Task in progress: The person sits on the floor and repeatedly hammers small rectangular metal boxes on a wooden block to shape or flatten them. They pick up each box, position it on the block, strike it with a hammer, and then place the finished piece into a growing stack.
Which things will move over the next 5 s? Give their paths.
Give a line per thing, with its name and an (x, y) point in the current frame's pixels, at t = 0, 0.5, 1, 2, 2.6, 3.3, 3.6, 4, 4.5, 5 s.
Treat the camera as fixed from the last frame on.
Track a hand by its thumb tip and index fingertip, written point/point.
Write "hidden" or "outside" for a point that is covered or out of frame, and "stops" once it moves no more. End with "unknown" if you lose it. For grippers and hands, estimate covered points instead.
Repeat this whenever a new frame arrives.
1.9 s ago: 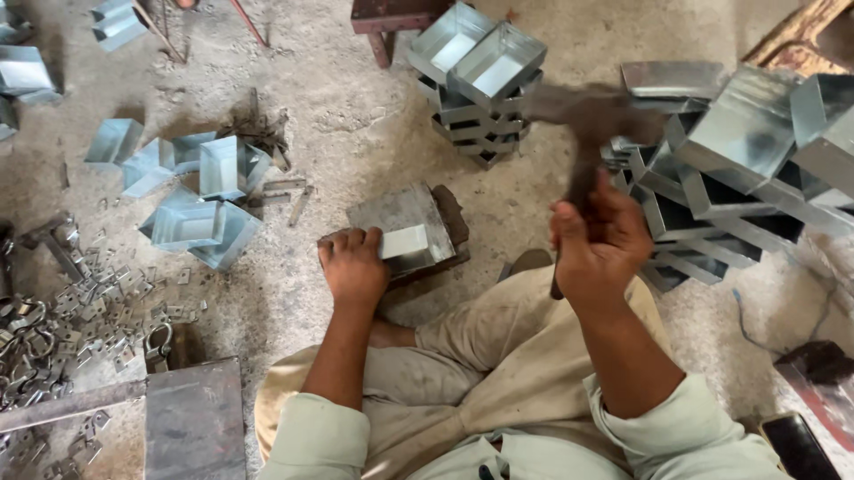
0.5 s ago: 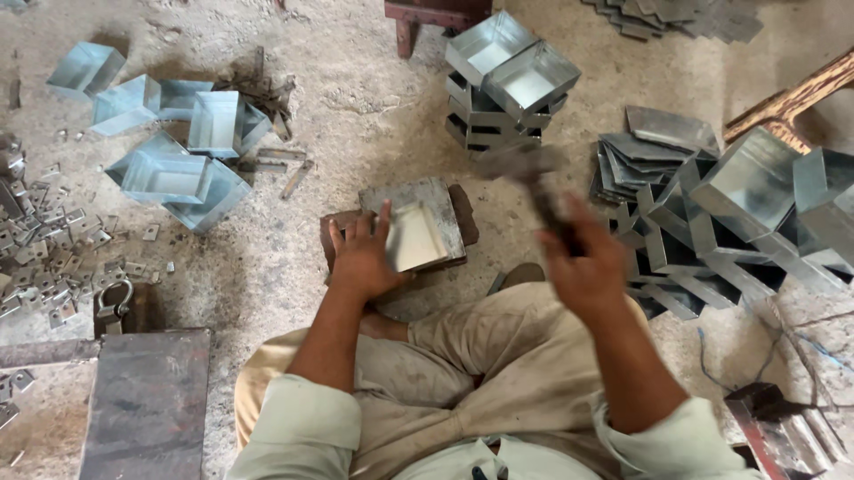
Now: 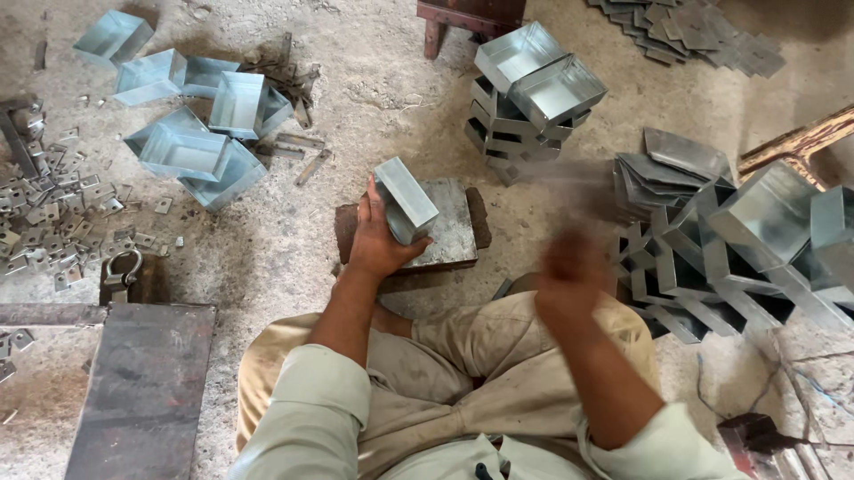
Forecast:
ball-peen hammer: (574, 207) (745, 269) (507, 217) (505, 191) (481, 237) (474, 255) stops
small rectangular sheet-metal box: (403, 200) (408, 198) (408, 194) (409, 216) (399, 216) (220, 128) (216, 108) stops
small rectangular sheet-metal box: (558, 93) (558, 93) (558, 93) (558, 93) (558, 93) (558, 93) (558, 93) (554, 78) (522, 130) (380, 218)
left hand: (429, 247)/(369, 178) (430, 244)/(370, 177) (426, 241)/(366, 174) (415, 256)/(383, 191) (409, 260)/(380, 196) (339, 160)/(301, 140) (393, 214)/(373, 192) (394, 203)/(377, 188) (403, 194)/(400, 194) (358, 231)/(347, 223)
right hand: (540, 245)/(547, 235) (588, 243)/(624, 218) (502, 248)/(515, 210) (503, 226)/(513, 196) (483, 264)/(484, 248) (470, 273)/(481, 241) (488, 249)/(500, 224) (518, 131)/(537, 89) (532, 163)/(527, 153) (465, 263)/(484, 229)

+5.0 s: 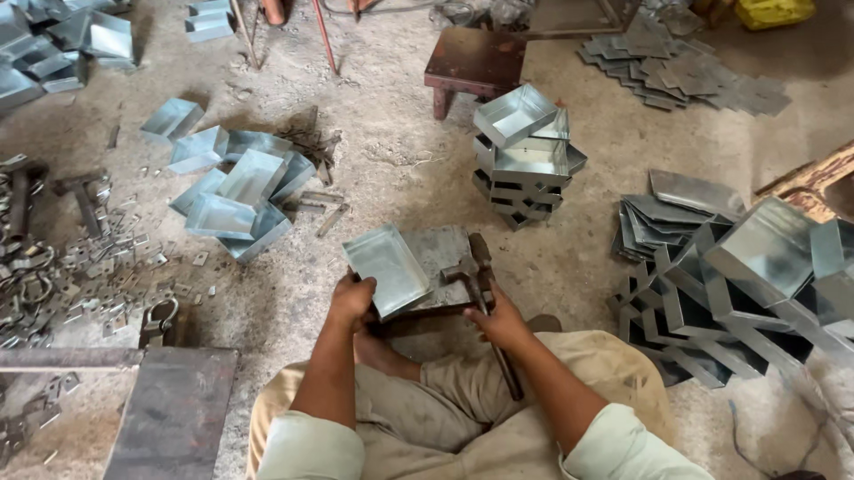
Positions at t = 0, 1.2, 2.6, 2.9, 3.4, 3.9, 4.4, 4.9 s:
ball-peen hammer: (480, 301) (513, 240) (437, 220) (425, 247) (436, 261) (523, 265) (484, 276) (487, 267)
small rectangular sheet-metal box: (387, 269) (410, 277) (436, 266) (433, 267) (434, 267) (433, 266) (419, 279) (421, 276)
left hand: (369, 281)/(360, 274) (391, 278)/(397, 264) (413, 277)/(400, 253) (413, 274)/(402, 253) (412, 272)/(402, 253) (397, 271)/(402, 246) (401, 267)/(414, 258) (396, 271)/(411, 256)
right hand: (469, 310)/(487, 277) (503, 275)/(522, 241) (451, 264)/(448, 230) (442, 274)/(436, 244) (457, 291)/(451, 264) (520, 290)/(538, 265) (494, 297)/(498, 272) (492, 289)/(499, 265)

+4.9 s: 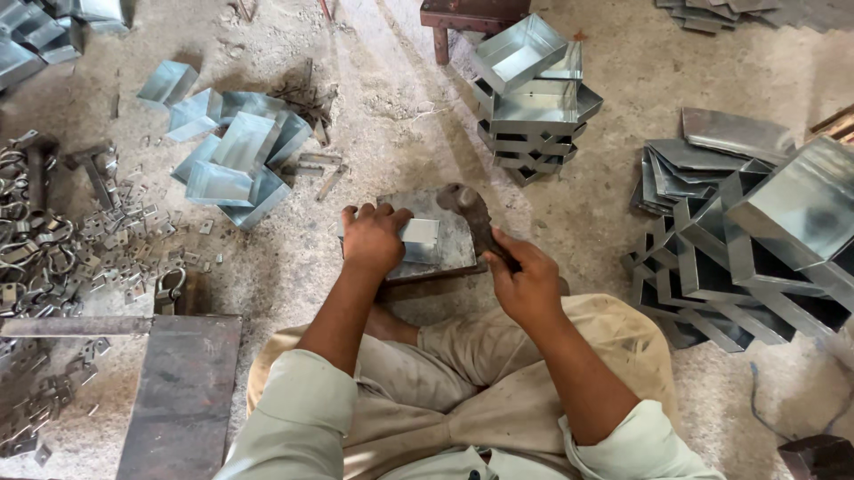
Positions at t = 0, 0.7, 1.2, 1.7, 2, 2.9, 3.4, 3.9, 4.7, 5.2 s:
ball-peen hammer: (482, 229) (480, 244) (501, 228) (500, 228) (504, 229) (529, 240) (533, 267) (518, 266) (544, 272) (530, 274)
small rectangular sheet-metal box: (411, 240) (418, 242) (405, 215) (411, 212) (406, 216) (438, 312) (456, 292) (453, 295) (460, 300) (422, 246)
left hand: (391, 234)/(407, 218) (421, 259)/(397, 211) (431, 265)/(368, 196) (432, 261)/(382, 197) (429, 262)/(378, 198) (445, 308)/(432, 299) (457, 290)/(456, 302) (452, 287)/(454, 298) (453, 317)/(450, 276) (433, 256)/(389, 213)
right hand: (487, 253)/(494, 227) (488, 268)/(491, 244) (504, 257)/(518, 228) (513, 259)/(514, 240) (491, 260)/(501, 235) (522, 267)/(526, 245) (525, 298)/(528, 267) (512, 303)/(522, 276) (532, 281)/(534, 282) (519, 287)/(521, 288)

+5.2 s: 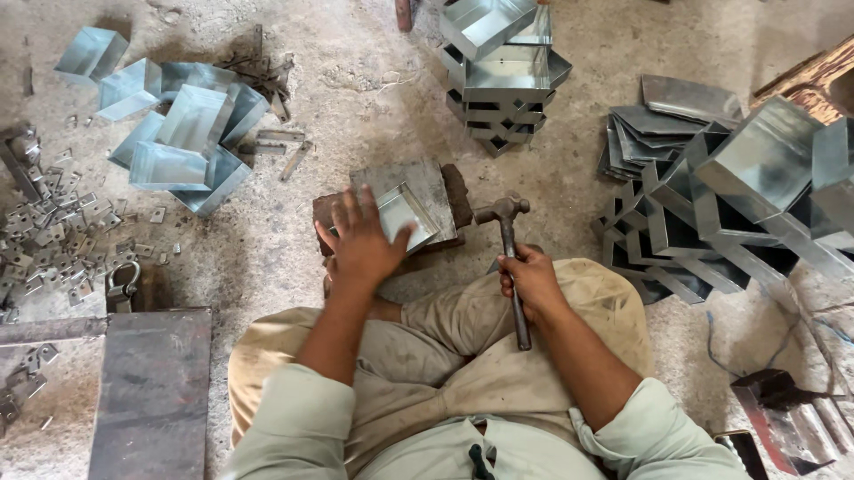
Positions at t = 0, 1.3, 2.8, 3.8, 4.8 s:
ball-peen hammer: (508, 243) (502, 238) (474, 223) (475, 219) (482, 213)
small rectangular sheet-metal box: (400, 221) (377, 219) (396, 216) (388, 220) (402, 241)
left hand: (412, 231)/(364, 189) (391, 219)/(395, 197) (380, 198)/(375, 178) (399, 243)/(364, 193) (403, 241)/(398, 244)
right hand: (499, 256)/(500, 257) (491, 258)/(490, 249) (480, 251)/(485, 221) (484, 251)/(488, 218) (479, 235)/(485, 209)

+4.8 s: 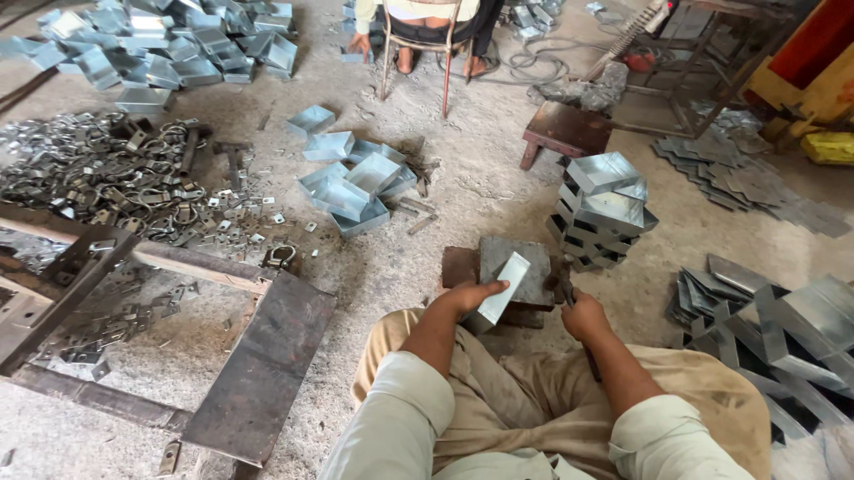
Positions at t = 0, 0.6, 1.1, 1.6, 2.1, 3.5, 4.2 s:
left hand: (506, 285)/(491, 296) (500, 283)/(489, 295) (508, 282)/(488, 287) (510, 284)/(488, 276) (498, 279)/(469, 271) (504, 274)/(489, 280) (507, 277)/(479, 269)

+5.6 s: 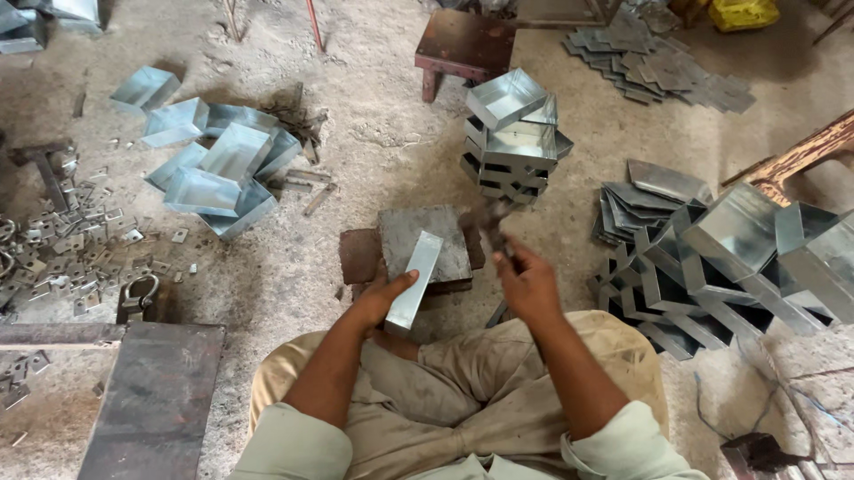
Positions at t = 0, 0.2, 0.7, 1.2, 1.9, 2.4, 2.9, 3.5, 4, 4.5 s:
ball-peen hammer: (498, 237) (568, 200) (513, 211) (468, 244) (480, 260) (479, 263) (475, 255) (469, 272) (468, 290) (467, 287)
small rectangular sheet-metal box: (414, 280) (414, 282) (414, 282) (413, 285) (409, 261) (411, 264) (413, 264) (410, 265) (375, 262) (195, 135)
left hand: (413, 274)/(388, 260) (416, 273)/(384, 262) (415, 276)/(391, 271) (415, 276)/(388, 278) (420, 300)/(376, 237) (428, 298)/(384, 238) (425, 298)/(383, 240) (423, 302)/(377, 243) (373, 299)/(355, 228) (338, 288)/(311, 261)
right hand: (497, 255)/(501, 235) (549, 231)/(556, 198) (504, 234)/(511, 207) (472, 255)/(478, 230) (482, 277)/(484, 265) (479, 279)/(482, 263) (476, 273)/(484, 252) (469, 286)/(473, 264) (467, 297)/(481, 266) (485, 278)/(496, 249)

